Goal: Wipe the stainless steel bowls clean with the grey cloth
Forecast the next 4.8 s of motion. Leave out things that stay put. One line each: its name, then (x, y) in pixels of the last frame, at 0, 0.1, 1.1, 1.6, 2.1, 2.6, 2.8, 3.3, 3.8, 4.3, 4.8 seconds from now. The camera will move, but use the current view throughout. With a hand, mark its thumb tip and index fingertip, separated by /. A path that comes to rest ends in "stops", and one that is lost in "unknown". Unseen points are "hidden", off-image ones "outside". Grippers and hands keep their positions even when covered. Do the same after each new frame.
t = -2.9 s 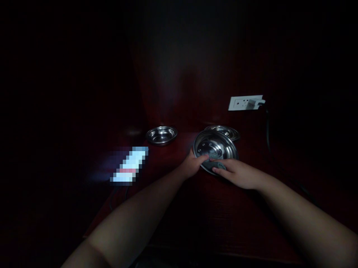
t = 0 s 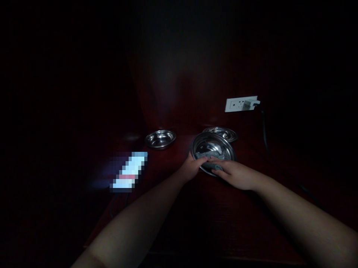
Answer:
grey cloth: (212, 162) (212, 161) (209, 159) (208, 161) (210, 159) (206, 156) (207, 153) (207, 152) (207, 160) stops
left hand: (207, 157)/(200, 146) (207, 157)/(200, 146) (207, 154)/(204, 149) (199, 149)/(201, 148) (209, 156)/(202, 147) (205, 152)/(201, 147) (203, 149)/(199, 147) stops
right hand: (212, 172)/(202, 165) (212, 171)/(202, 164) (209, 167)/(199, 160) (211, 171)/(200, 163) (209, 167)/(200, 158) (206, 165)/(198, 155) (208, 160)/(201, 150) (209, 163)/(202, 152) (206, 165)/(196, 162) (207, 164)/(203, 169) (207, 166)/(199, 165)

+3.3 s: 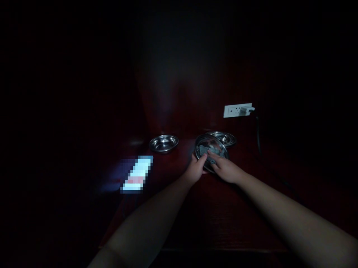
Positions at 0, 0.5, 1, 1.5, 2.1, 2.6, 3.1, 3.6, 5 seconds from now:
grey cloth: (209, 155) (211, 162) stops
right hand: (212, 165)/(204, 155) (209, 167)/(200, 165) (210, 166)/(207, 170) (210, 168)/(203, 167) (214, 166)/(207, 159) (215, 166)/(205, 164) (213, 167)/(209, 169) (212, 167)/(207, 169) (212, 164)/(208, 161)

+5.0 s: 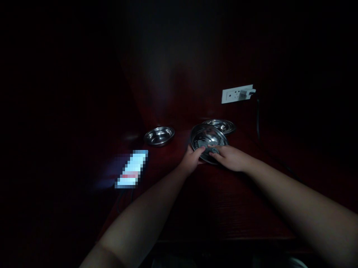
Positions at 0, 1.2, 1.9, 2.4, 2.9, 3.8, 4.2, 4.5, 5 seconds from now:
stainless steel bowl: (209, 144) (209, 143) (211, 144) (215, 147) (215, 148) (215, 148) (215, 148) (214, 147) (211, 146)
grey cloth: (209, 152) (208, 151) (207, 144) (208, 142) (208, 141) (210, 141) (209, 142) (208, 143) (208, 152)
right hand: (209, 154)/(205, 151) (207, 158)/(199, 152) (210, 156)/(201, 147) (211, 152)/(202, 142) stops

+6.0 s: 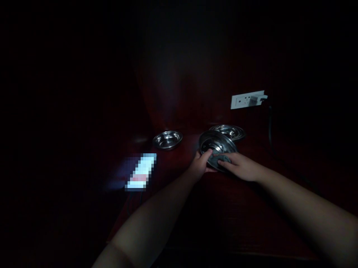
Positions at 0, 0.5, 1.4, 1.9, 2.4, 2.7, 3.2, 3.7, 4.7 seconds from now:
right hand: (218, 162)/(216, 166) (217, 162)/(209, 160) (221, 163)/(210, 158) (218, 164)/(209, 163) (217, 164)/(210, 165) (217, 164)/(211, 165) (217, 164)/(210, 162) (219, 160)/(214, 155) (219, 160)/(222, 169)

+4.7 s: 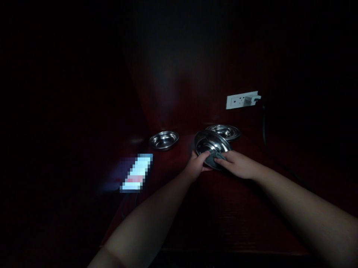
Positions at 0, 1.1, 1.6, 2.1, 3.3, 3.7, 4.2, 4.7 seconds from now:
right hand: (215, 160)/(219, 168) (214, 160)/(210, 164) (213, 159)/(212, 164) (214, 157)/(211, 161) (214, 159)/(215, 166) (213, 160)/(213, 165) (214, 158)/(213, 162) (214, 159)/(206, 155)

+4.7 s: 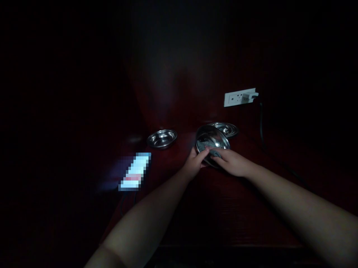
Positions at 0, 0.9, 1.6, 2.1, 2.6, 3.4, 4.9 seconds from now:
stainless steel bowl: (213, 146) (212, 147) (214, 147) (215, 149) (214, 149) (218, 151) (212, 148)
grey cloth: (212, 153) (213, 155) (211, 154) (211, 150) (211, 156) (212, 144) (211, 157)
right hand: (211, 157)/(204, 154) (216, 158)/(216, 158) (213, 160)/(205, 151) (213, 159)/(204, 152) (211, 162)/(201, 159) (214, 157)/(205, 147) (211, 160)/(211, 165)

